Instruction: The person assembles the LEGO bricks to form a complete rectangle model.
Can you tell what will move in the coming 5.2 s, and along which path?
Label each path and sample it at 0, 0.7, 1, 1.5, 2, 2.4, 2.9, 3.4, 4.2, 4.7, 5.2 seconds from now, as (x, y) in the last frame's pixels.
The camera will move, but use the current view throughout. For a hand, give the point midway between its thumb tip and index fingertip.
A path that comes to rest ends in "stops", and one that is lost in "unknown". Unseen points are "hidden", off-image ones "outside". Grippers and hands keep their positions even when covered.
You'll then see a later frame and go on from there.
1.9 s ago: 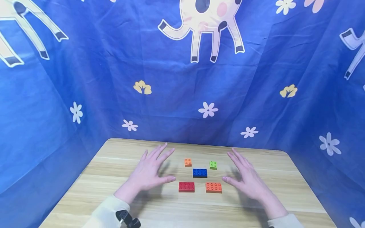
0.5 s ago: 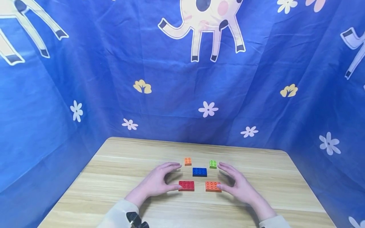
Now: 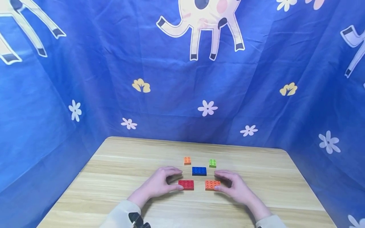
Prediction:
orange rectangular LEGO brick: (213, 186) (212, 185) (210, 184) (210, 184) (205, 184) stops
left hand: (173, 181) (174, 185) (175, 185) (178, 184) (180, 185) stops
right hand: (205, 181) (204, 184) (202, 185) (201, 184) (198, 184) (197, 185) (197, 184) (197, 180) (193, 170) stops

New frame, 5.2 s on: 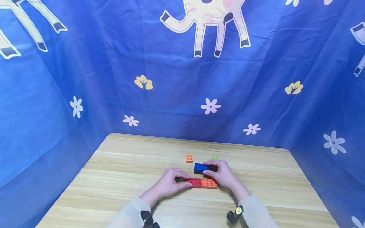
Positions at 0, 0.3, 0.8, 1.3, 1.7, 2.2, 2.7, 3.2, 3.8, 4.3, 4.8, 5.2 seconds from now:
blue rectangular LEGO brick: (201, 168) (202, 167) (202, 170) (202, 177) (202, 180) stops
left hand: (183, 183) (183, 183) (182, 183) (183, 183) (183, 183) (183, 182) (189, 179) stops
right hand: (194, 169) (194, 168) (195, 171) (195, 177) (194, 181) (193, 182) (193, 182) (193, 182) (198, 174) (206, 159) (204, 160) (204, 161)

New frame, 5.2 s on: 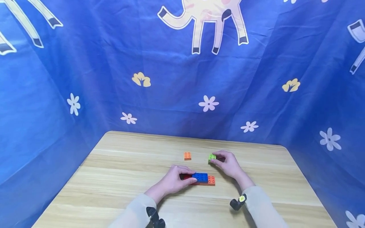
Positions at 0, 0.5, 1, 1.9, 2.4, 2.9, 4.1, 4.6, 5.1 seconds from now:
lime green square LEGO brick: (212, 158) (212, 163) (213, 171) (212, 177) stops
left hand: (187, 177) (187, 177) (187, 177) (187, 177) (187, 177) (187, 177) (180, 155) stops
right hand: (202, 158) (201, 163) (202, 172) (200, 178) stops

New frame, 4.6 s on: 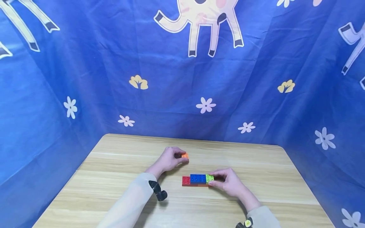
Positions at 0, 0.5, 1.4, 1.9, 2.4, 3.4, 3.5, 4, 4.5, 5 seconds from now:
orange rectangular LEGO brick: (205, 185) (205, 185) (205, 185) (205, 185) (205, 185) (206, 185) (206, 185) (206, 183) (206, 180) (206, 177)
blue rectangular LEGO brick: (198, 179) (198, 179) (198, 179) (198, 179) (198, 179) (198, 179) (199, 179) (199, 175) (198, 172) (198, 171)
small orange square LEGO brick: (185, 156) (184, 158) (186, 173) (187, 178) (187, 179) (187, 179) (187, 179) (187, 175) (187, 173) (187, 170)
left hand: (177, 157) (177, 158) (178, 175) (180, 179) (180, 181) (177, 179) (177, 180) (177, 175) stops

